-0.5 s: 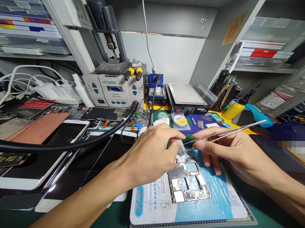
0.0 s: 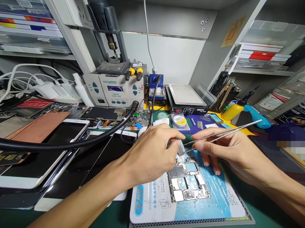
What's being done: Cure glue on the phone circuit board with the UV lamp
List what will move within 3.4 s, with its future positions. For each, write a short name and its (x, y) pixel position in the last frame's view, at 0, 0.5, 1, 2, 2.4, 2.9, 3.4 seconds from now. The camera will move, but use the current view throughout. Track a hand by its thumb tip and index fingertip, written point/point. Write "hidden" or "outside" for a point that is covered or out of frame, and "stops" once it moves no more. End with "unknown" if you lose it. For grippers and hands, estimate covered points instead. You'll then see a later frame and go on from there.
metal tweezers: (222, 134) (222, 133) (223, 134) (228, 137) (228, 143) (242, 150) (267, 170)
small metal shield cover: (181, 148) (181, 149) (180, 147) (172, 134) (160, 151) hidden hidden
left hand: (177, 140)/(187, 140) (177, 140)/(186, 139) (180, 141)/(185, 140) (168, 136)/(166, 137) (154, 147)/(151, 152) (154, 148)/(155, 154) (194, 164)/(182, 158)
right hand: (194, 144)/(192, 140) (194, 145)/(191, 141) (195, 145)/(192, 142) (198, 141)/(193, 140) (202, 140)/(196, 141) (204, 144)/(199, 145) (209, 160)/(209, 153)

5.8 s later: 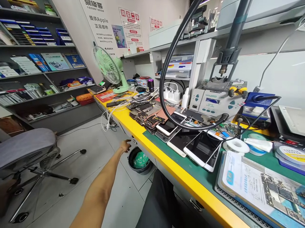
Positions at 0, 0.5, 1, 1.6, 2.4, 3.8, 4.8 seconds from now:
left hand: (135, 142)/(132, 142) (141, 162)/(138, 161) unknown

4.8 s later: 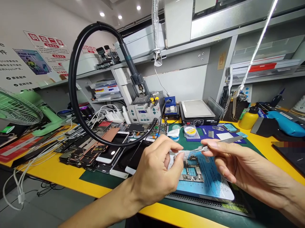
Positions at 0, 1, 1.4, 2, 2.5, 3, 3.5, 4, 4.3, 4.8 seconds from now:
metal tweezers: (215, 144) (221, 146) (222, 146) (226, 139) (231, 137) (235, 140) (232, 140) (231, 140) (230, 140) (244, 129)
small metal shield cover: (169, 152) (169, 152) (169, 152) (169, 152) (179, 151) (192, 165) (190, 165) (182, 146) (181, 146) (179, 139)
left hand: (180, 153)/(183, 153) (182, 159)/(187, 158) (179, 156)/(183, 158) (166, 154)/(165, 148) (168, 151)/(172, 153) (178, 183)/(189, 172) (177, 179)/(184, 169) (180, 145)/(176, 154) (182, 147)/(175, 155) (178, 138)/(173, 145)
right hand: (206, 144)/(201, 145) (202, 146)/(201, 157) (202, 145)/(202, 156) (202, 138)/(204, 143) (204, 135)/(202, 136) (202, 142)/(198, 139) (204, 141)/(198, 140) (205, 141)/(200, 138) (205, 141)/(200, 139) (217, 125)/(217, 124)

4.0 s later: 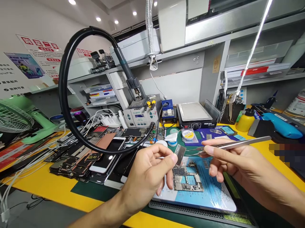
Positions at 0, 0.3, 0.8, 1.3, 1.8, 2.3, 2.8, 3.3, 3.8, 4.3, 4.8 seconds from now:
metal tweezers: (230, 146) (229, 147) (243, 134) (274, 126) (270, 125) (272, 121) (252, 127) (239, 131) (230, 137) (216, 138) (213, 139)
small metal shield cover: (180, 154) (179, 154) (177, 146) (189, 145) (192, 146) stops
phone circuit board: (187, 177) (187, 177) (187, 177) (187, 177) (187, 177) (187, 177) (187, 177) (187, 177) (187, 177) (184, 170) (182, 167)
left hand: (178, 153)/(174, 162) (179, 155)/(173, 164) (176, 145)/(171, 152) (192, 145)/(186, 142) (194, 142)/(188, 137) (181, 145)/(172, 147) (178, 152)/(169, 156) (175, 188)/(174, 165) (175, 187)/(175, 168) (177, 171)/(178, 155) (170, 175)/(172, 163)
right hand: (204, 148)/(198, 143) (203, 148)/(199, 144) (215, 131)/(215, 129) (232, 117)/(233, 117) (235, 114)/(234, 116) (241, 111)/(238, 113) (218, 123)/(218, 124) (205, 131)/(209, 131) (202, 141)/(206, 141) (201, 140)/(203, 153) (199, 142)/(202, 151)

